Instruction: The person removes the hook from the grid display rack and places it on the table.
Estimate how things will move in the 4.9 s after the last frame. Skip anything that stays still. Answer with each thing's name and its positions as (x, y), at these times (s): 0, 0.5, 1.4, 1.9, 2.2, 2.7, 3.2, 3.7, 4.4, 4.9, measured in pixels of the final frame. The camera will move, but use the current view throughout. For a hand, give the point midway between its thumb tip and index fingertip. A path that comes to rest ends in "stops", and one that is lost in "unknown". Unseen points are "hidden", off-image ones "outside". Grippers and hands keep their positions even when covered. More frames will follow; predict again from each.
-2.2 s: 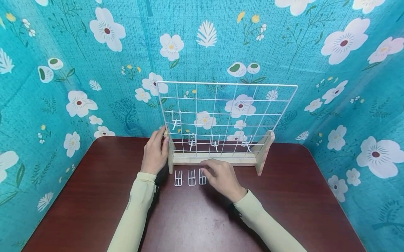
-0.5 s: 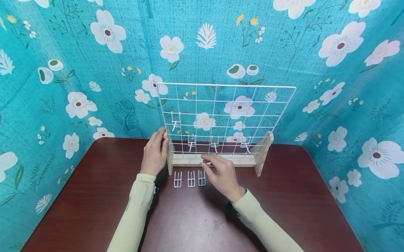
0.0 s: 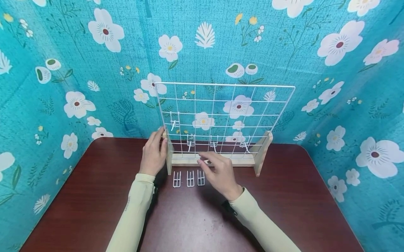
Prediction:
right hand: (202, 157) (199, 154) (194, 149) (189, 143) (187, 139) (183, 136) (180, 133) (177, 130) (175, 128) (173, 128)

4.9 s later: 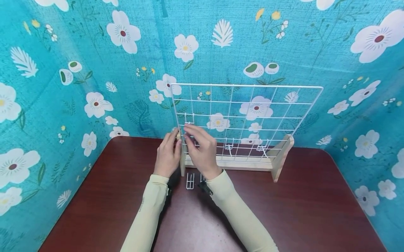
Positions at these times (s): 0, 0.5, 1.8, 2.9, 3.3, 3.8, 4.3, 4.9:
white wire hook: (189, 123) (189, 123) (192, 121) (194, 129) (194, 133) (195, 137) (195, 141) (197, 144)
right hand: (187, 130) (187, 129) (190, 128) (191, 135) (192, 138) (193, 142) (193, 145) (196, 148)

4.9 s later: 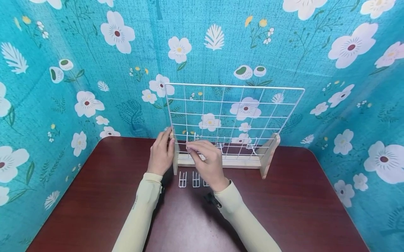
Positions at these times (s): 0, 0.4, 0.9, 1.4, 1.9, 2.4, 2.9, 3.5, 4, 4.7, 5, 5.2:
white wire hook: (190, 143) (190, 145) (193, 147) (194, 149) (197, 149) (202, 153) (204, 155) (207, 157) (210, 161) (214, 164) (215, 165) (215, 168)
right hand: (190, 146) (191, 148) (193, 150) (195, 152) (198, 153) (203, 156) (204, 158) (208, 160) (212, 164) (216, 166) stops

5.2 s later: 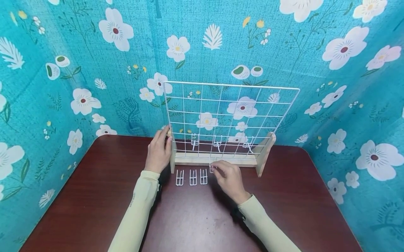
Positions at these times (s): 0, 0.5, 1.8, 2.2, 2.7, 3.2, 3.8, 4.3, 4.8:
white wire hook: (213, 166) (213, 167) (213, 173) (213, 175) stops

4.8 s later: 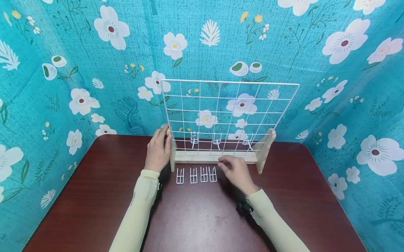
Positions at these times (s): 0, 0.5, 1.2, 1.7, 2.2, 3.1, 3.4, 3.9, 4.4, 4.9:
right hand: (222, 162) (227, 157) (230, 155) (232, 154) (236, 151) (244, 148) (247, 146) (252, 145) (257, 143) (255, 145)

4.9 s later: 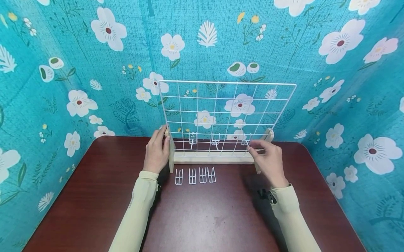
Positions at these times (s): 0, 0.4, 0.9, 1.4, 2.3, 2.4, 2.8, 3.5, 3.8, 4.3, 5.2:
white wire hook: (246, 141) (246, 141) (245, 142) (244, 142) (247, 140) (247, 140) (246, 140) (244, 143) (243, 143) (241, 145) (234, 150)
right hand: (253, 146) (253, 146) (250, 147) (251, 146) (254, 142) (254, 141) (254, 141) (251, 143) (250, 143) (248, 144) (240, 150)

